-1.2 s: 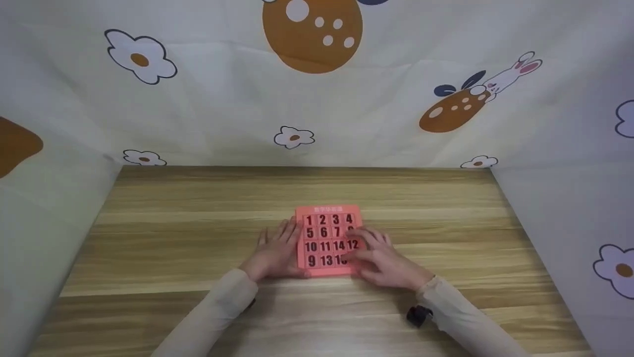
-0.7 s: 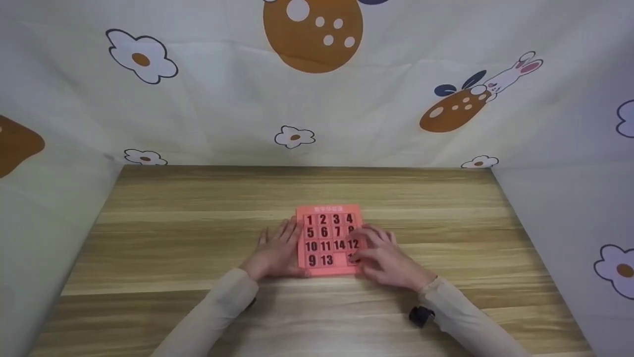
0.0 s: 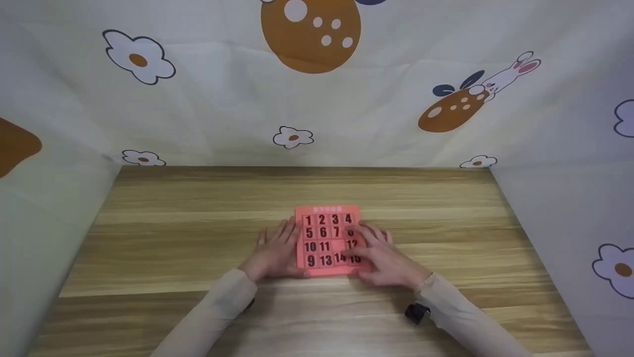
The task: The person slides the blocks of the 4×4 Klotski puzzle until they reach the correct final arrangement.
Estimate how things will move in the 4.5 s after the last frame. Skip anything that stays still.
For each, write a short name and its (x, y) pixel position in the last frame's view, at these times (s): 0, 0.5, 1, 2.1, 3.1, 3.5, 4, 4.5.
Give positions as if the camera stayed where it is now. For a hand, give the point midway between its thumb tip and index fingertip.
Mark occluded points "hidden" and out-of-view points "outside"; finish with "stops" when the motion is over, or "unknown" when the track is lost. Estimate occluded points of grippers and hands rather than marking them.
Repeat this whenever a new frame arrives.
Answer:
pink number 14 tile: (340, 257) (340, 260) (340, 260) (340, 260) (340, 260) (333, 261) (326, 261) (326, 260)
pink number 11 tile: (324, 246) (325, 247) (337, 246) hidden (339, 245) stops
pink number 9 tile: (311, 261) (311, 261) (311, 261) (311, 260) (310, 246) stops
pink number 13 tile: (326, 261) (326, 261) (326, 261) (326, 261) (324, 261) (312, 262) stops
right hand: (344, 265) (328, 261) (328, 253) (311, 269) (331, 270) (329, 272) (329, 275) (353, 270)

